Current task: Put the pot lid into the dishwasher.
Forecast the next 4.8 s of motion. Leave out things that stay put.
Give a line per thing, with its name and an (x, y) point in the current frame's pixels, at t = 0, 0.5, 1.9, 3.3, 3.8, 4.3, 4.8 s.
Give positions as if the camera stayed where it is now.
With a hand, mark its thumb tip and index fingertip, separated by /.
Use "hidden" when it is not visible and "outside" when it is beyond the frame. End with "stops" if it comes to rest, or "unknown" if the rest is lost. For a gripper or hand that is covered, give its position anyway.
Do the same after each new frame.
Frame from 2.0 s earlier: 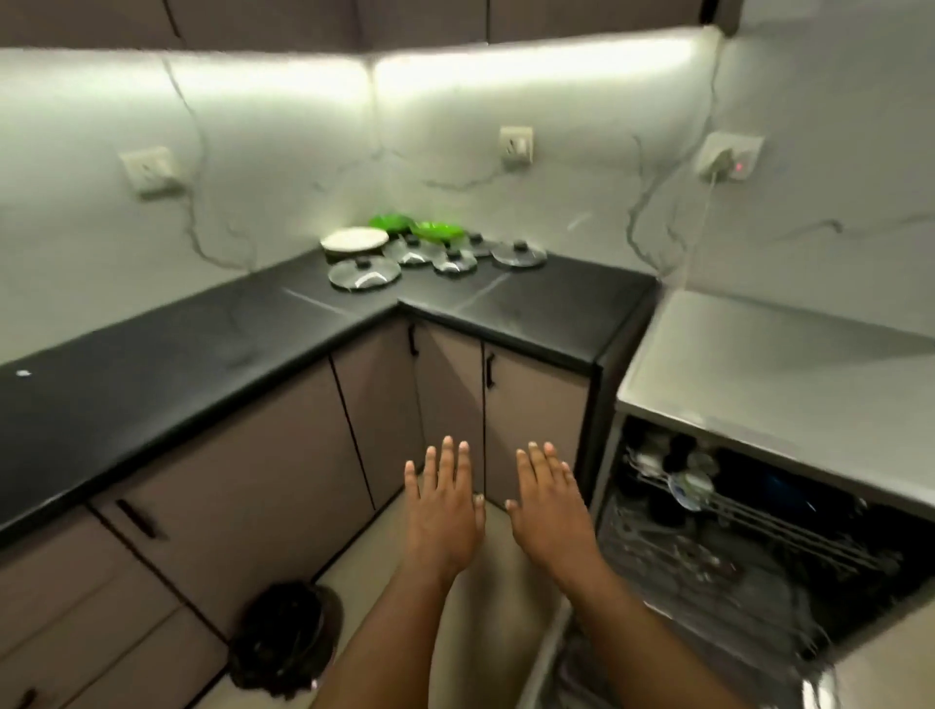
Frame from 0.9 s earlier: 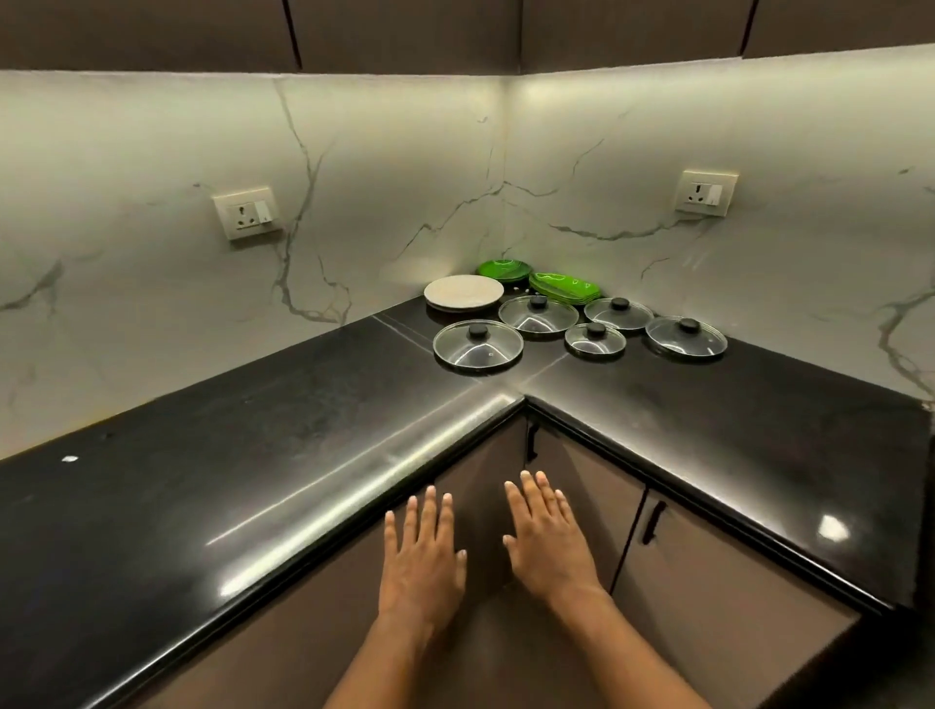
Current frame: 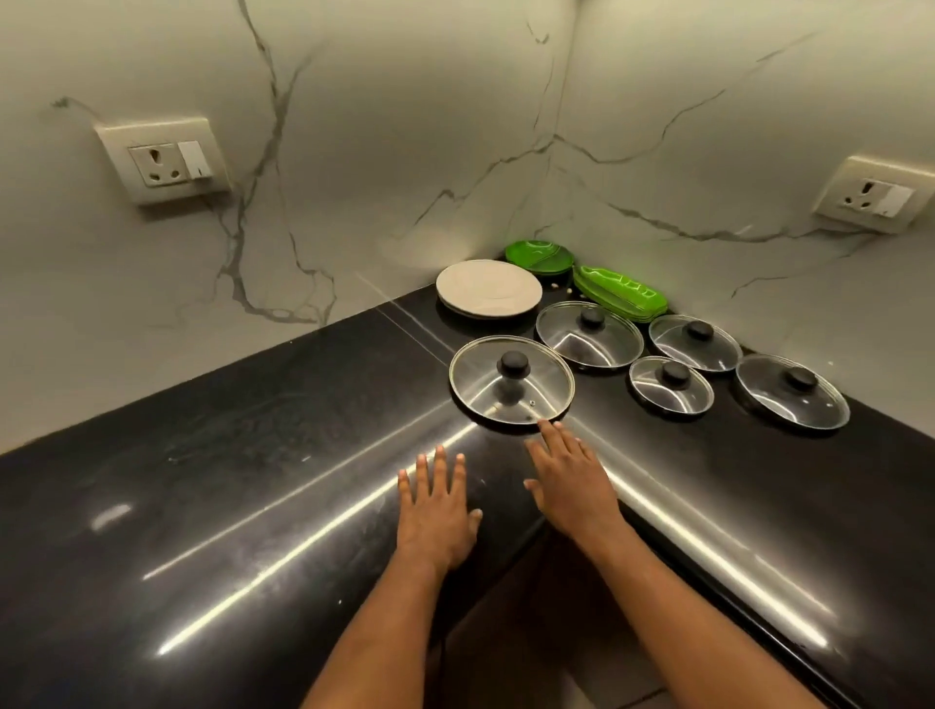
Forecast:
large glass pot lid with black knob: (511, 380) (511, 380) (566, 325) outside outside hidden hidden
left hand: (476, 503)/(456, 448) (497, 466)/(460, 425) (496, 450)/(463, 413) outside outside unknown
right hand: (524, 479)/(526, 434) (502, 431)/(499, 396) (600, 350)/(604, 315) outside outside unknown

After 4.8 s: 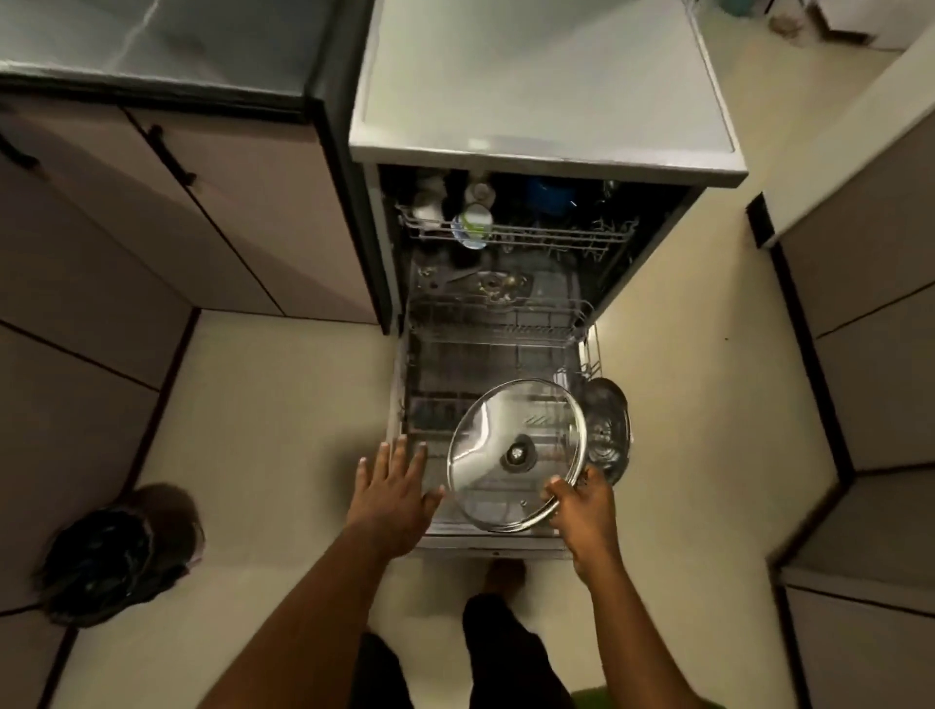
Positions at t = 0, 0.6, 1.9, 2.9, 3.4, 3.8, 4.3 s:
large glass pot lid with black knob: (517, 455) (592, 432) (596, 416) (594, 410) (579, 422) stops
left hand: (445, 477)/(423, 433) (523, 443)/(520, 410) (514, 449)/(516, 410) (517, 452)/(516, 411) (517, 451)/(516, 411) (518, 451)/(517, 411) (501, 442)/(503, 409)
right hand: (553, 477)/(561, 467) (605, 442)/(612, 433) (607, 431)/(614, 423) (609, 400)/(613, 398) (595, 426)/(602, 422) (590, 428)/(597, 425) (573, 416)/(595, 405)

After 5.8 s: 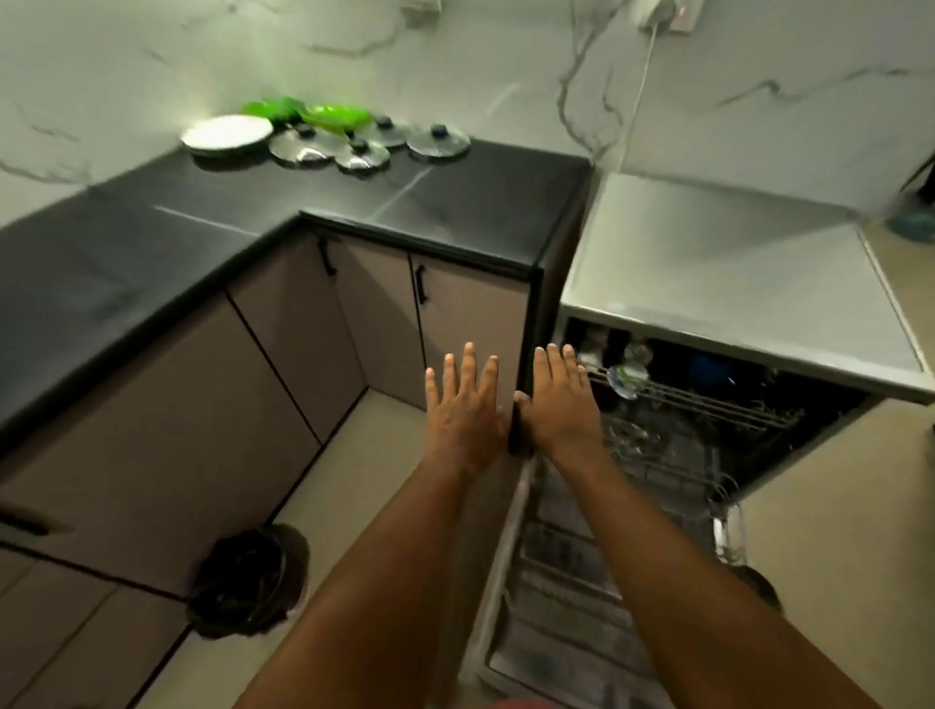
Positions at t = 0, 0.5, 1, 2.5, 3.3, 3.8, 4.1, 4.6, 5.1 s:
large glass pot lid with black knob: (307, 145) (307, 145) (307, 145) (307, 145) (307, 145) (311, 119) (302, 101) (312, 155) (310, 164)
left hand: (497, 397)/(483, 346) (289, 315)/(274, 259) (235, 273)/(222, 227) (273, 179)/(260, 158) (298, 179)/(281, 169) (298, 179)/(281, 167) (294, 176)/(277, 166) (258, 143)/(244, 131) (244, 169)/(231, 153)
right hand: (511, 386)/(537, 340) (317, 299)/(338, 246) (261, 250)/(274, 206) (278, 155)/(282, 132) (278, 158)/(273, 155) (300, 114)/(286, 98) (308, 85)/(305, 82) (329, 150)/(325, 146) (329, 170)/(328, 163)

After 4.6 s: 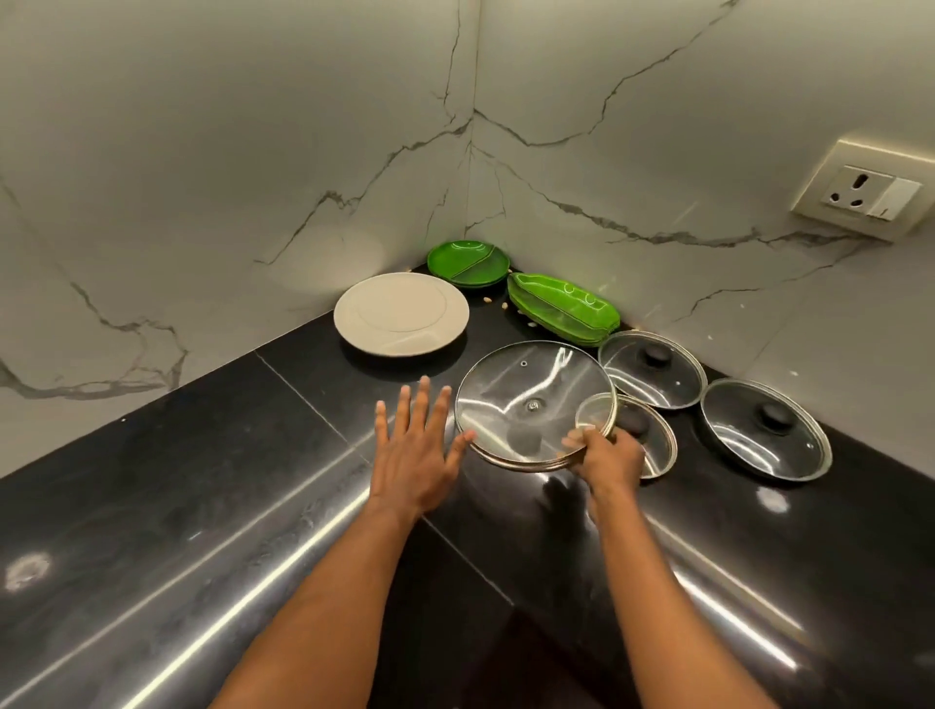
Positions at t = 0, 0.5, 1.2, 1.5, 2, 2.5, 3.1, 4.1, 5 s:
large glass pot lid with black knob: (535, 405) (561, 503) outside outside hidden hidden hidden hidden hidden
left hand: (469, 431)/(443, 382) (450, 605)/(424, 507) outside unknown
right hand: (585, 439)/(580, 431) (634, 604)/(642, 600) outside unknown

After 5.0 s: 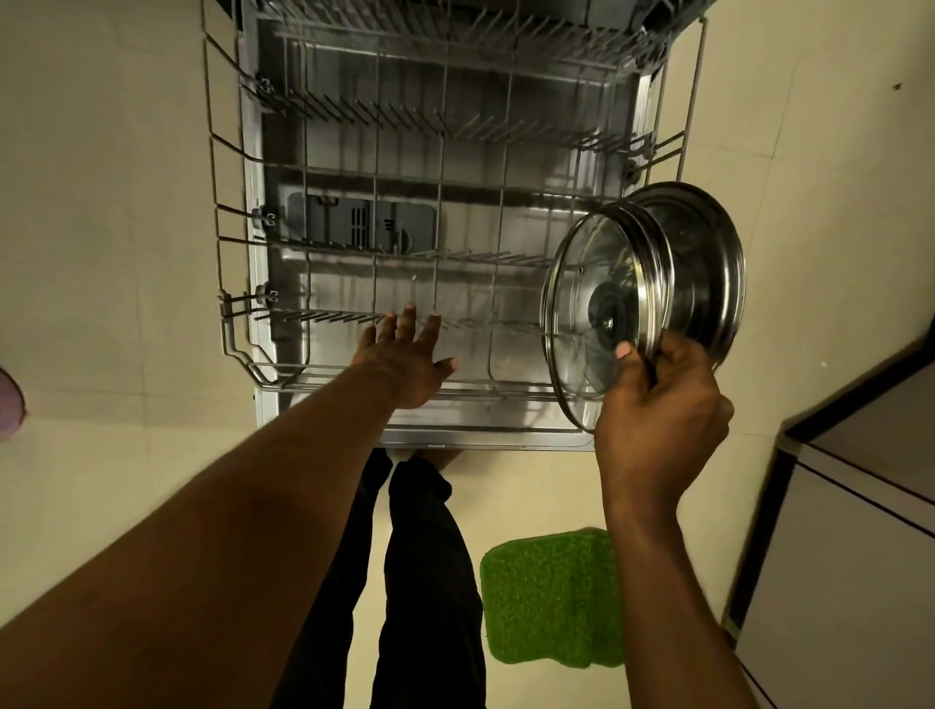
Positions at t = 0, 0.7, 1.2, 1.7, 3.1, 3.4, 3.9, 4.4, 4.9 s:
large glass pot lid with black knob: (606, 320) (572, 296) (569, 297) (564, 304) stops
left hand: (454, 358)/(434, 308) (454, 365)/(438, 313) (449, 362)/(431, 309) (341, 391)/(308, 295) unknown
right hand: (634, 342)/(651, 334) (590, 294)/(600, 293) (582, 300)/(603, 294) (404, 387)/(449, 301) unknown

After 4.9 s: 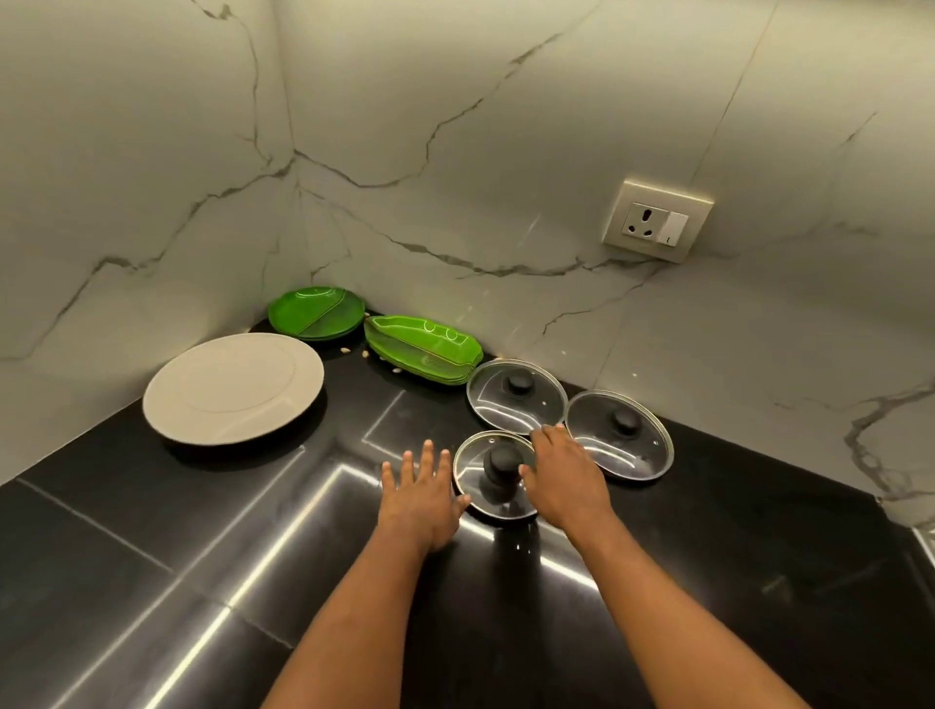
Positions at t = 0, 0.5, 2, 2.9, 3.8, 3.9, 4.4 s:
medium glass pot lid with black knob: (517, 396) (517, 396) (584, 383) (704, 658) hidden hidden hidden
left hand: (466, 486)/(443, 441) (471, 422)/(450, 406) (476, 424)/(466, 410) outside unknown
right hand: (518, 461)/(529, 429) (472, 407)/(485, 397) (611, 389)/(614, 362) outside unknown

